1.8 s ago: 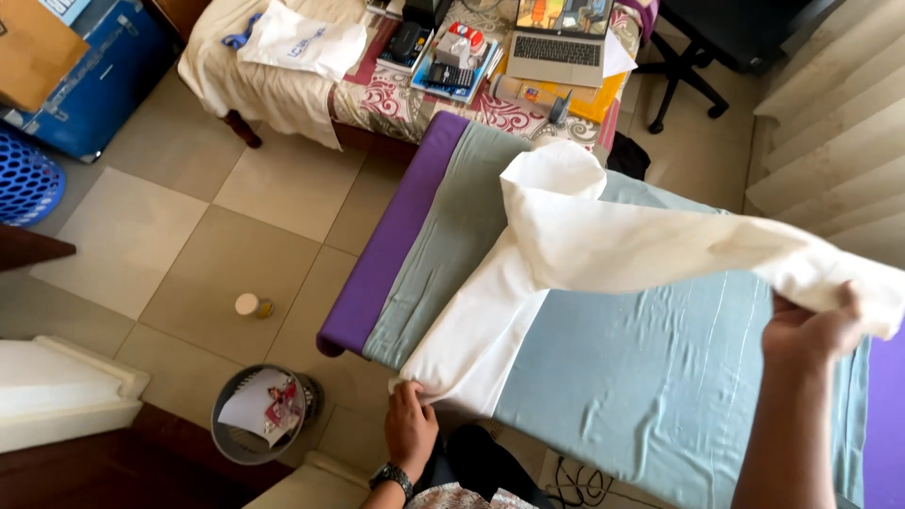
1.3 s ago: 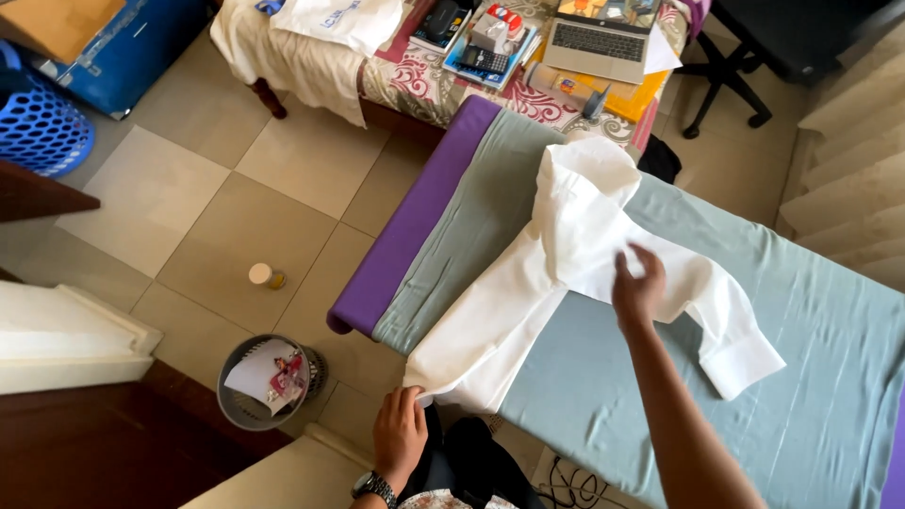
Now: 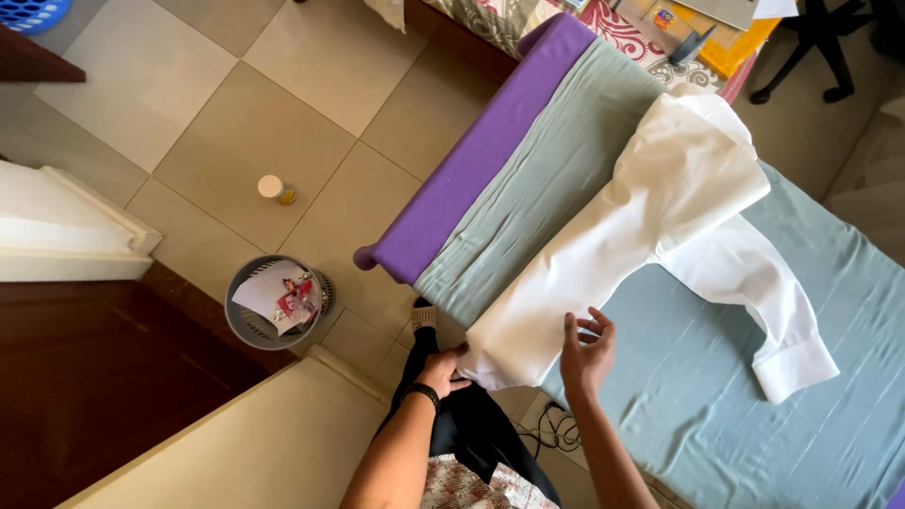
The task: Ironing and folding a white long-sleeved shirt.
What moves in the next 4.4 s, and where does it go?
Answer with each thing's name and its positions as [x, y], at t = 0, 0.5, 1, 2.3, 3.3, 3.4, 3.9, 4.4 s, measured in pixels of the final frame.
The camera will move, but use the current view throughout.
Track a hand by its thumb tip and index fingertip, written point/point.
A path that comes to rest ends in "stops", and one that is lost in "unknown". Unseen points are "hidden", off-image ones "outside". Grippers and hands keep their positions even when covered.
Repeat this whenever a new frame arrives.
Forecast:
white long-sleeved shirt: [629, 233] [628, 231] [618, 245] [644, 254] [595, 294] [584, 284] [606, 276] [619, 262]
left hand: [462, 342]/[465, 350] [436, 362]/[433, 365] [473, 352]/[459, 338] [492, 386]/[469, 378] [484, 405]/[484, 403] [472, 399]/[470, 397] [474, 374]/[459, 371] [652, 139]/[627, 129]
right hand: [570, 315]/[593, 310] [576, 317]/[595, 320] [587, 346]/[584, 361] outside [525, 416]/[541, 410] [516, 415]/[524, 414] [527, 410]/[535, 411] [544, 409]/[542, 414]

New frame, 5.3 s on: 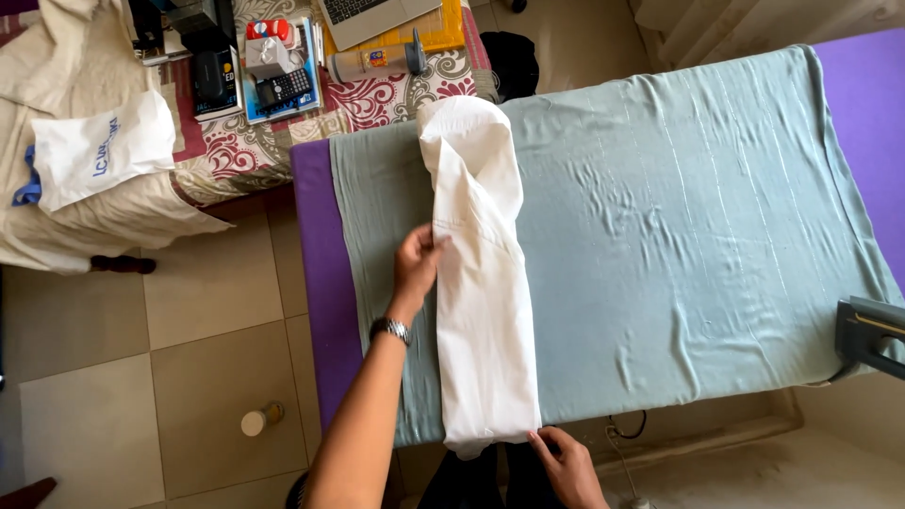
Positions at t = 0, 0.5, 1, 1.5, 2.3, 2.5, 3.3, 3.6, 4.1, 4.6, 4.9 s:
white long-sleeved shirt: [481, 276] [484, 287] [485, 284] [490, 321] [507, 374] [507, 376] [507, 379] [511, 390] [512, 395] [504, 399] [506, 401]
left hand: [447, 238]/[440, 227] [467, 414]/[456, 402] [473, 457]/[447, 443] [492, 496]/[481, 454] outside outside [506, 485]/[543, 487] outside/[542, 500] outside/[543, 503] outside/[541, 498] outside/[542, 494]
right hand: [531, 436]/[537, 438] [540, 442]/[542, 443] [527, 441]/[545, 426] [536, 469]/[534, 465] outside/[547, 503] outside outside outside outside outside outside

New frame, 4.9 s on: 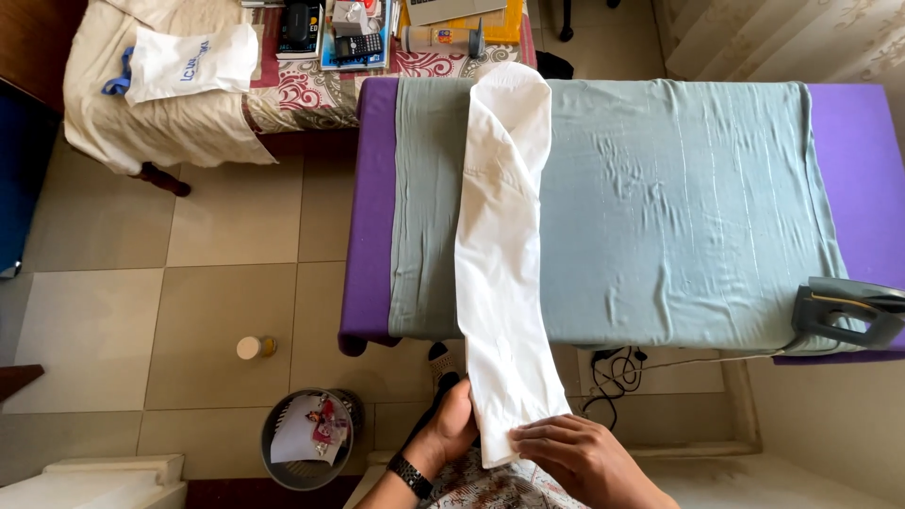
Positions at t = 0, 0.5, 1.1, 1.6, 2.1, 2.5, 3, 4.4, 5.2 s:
white long-sleeved shirt: [499, 266] [500, 263] [504, 262] [515, 269] [517, 270] [510, 219] [505, 225] [502, 219] [501, 217]
left hand: [476, 370]/[510, 374] [488, 368]/[509, 378] [440, 360]/[467, 363] [496, 381]/[501, 354] [491, 410]/[497, 386] [489, 261]/[488, 259] [482, 323]/[471, 312] [481, 314]/[474, 304] [472, 343]/[479, 297]
right hand: [525, 459]/[513, 440] [537, 380]/[510, 354] [521, 409]/[503, 364] [546, 413]/[529, 358] [560, 428]/[540, 397] [537, 262]/[532, 261] [526, 310]/[518, 319] [531, 303]/[533, 319] [523, 344]/[511, 317]

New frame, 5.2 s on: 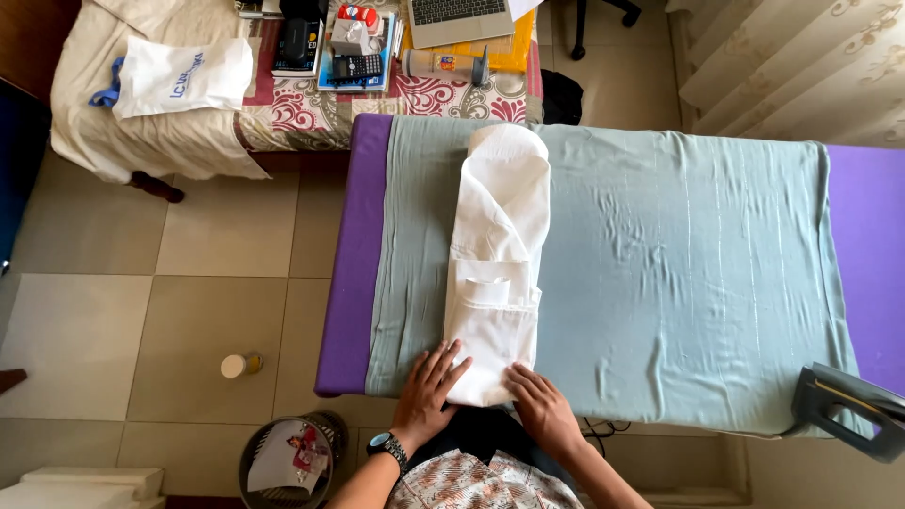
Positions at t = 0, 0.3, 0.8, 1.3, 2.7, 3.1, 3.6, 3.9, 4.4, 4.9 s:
white long-sleeved shirt: [498, 269] [500, 264] [506, 300] [505, 254] [496, 249] [496, 252] [509, 264] [536, 257] [528, 339] [541, 346]
left hand: [462, 401]/[471, 356] [470, 375]/[482, 353] [491, 400]/[491, 372] [475, 265]/[476, 271] [495, 263]/[478, 227] [496, 268]/[454, 250] [516, 294]/[498, 275] [548, 331]/[541, 295] [500, 387]/[496, 361] [544, 297]/[528, 272]
right hand: [515, 404]/[504, 375] [533, 387]/[527, 362] [541, 388]/[525, 377] [538, 272]/[534, 279] [505, 259]/[533, 231] [513, 272]/[541, 253] [470, 284]/[524, 266] [535, 285]/[531, 285] [556, 359]/[556, 363] [575, 316]/[593, 274]

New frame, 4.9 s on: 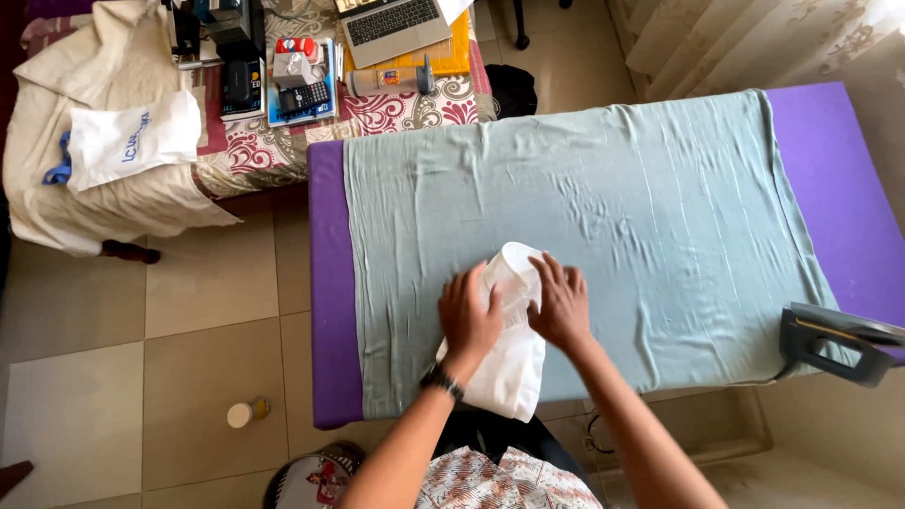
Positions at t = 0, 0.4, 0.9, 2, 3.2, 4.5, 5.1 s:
white long-sleeved shirt: [506, 336] [494, 331] [498, 339] [492, 347] [493, 362] [491, 355] [493, 351]
left hand: [499, 289]/[481, 267] [484, 262]/[481, 263] [487, 268]/[490, 279] [441, 311]/[454, 299] [492, 331]/[482, 316] [489, 306]/[480, 293] [468, 308]/[461, 301]
right hand: [535, 301]/[543, 257] [540, 307]/[553, 302] [522, 268]/[526, 292] [527, 276]/[516, 297] [505, 294]/[503, 301] [492, 280]/[499, 277] [519, 284]/[510, 288]

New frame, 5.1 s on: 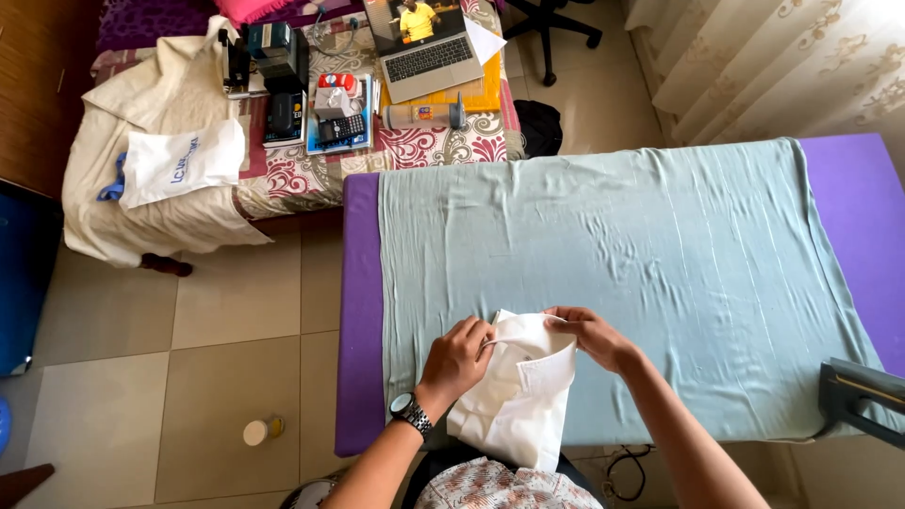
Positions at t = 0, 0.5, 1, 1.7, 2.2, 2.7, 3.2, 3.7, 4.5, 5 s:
left hand: [496, 344]/[488, 336] [505, 339]/[509, 332] [540, 351]/[540, 341] [551, 347]/[556, 349] [559, 365]/[557, 361] [565, 369]/[558, 361] [557, 347]/[556, 345] [498, 327]/[507, 313] [479, 347]/[496, 348] [488, 324]/[503, 314]
right hand: [547, 322]/[537, 325] [569, 346]/[559, 342] [579, 352]/[566, 346] [579, 357]/[566, 351] [576, 369]/[568, 360] [576, 378]/[567, 366] [571, 386]/[559, 371] [573, 376]/[578, 380] [563, 361]/[546, 349] [567, 368]/[565, 355]

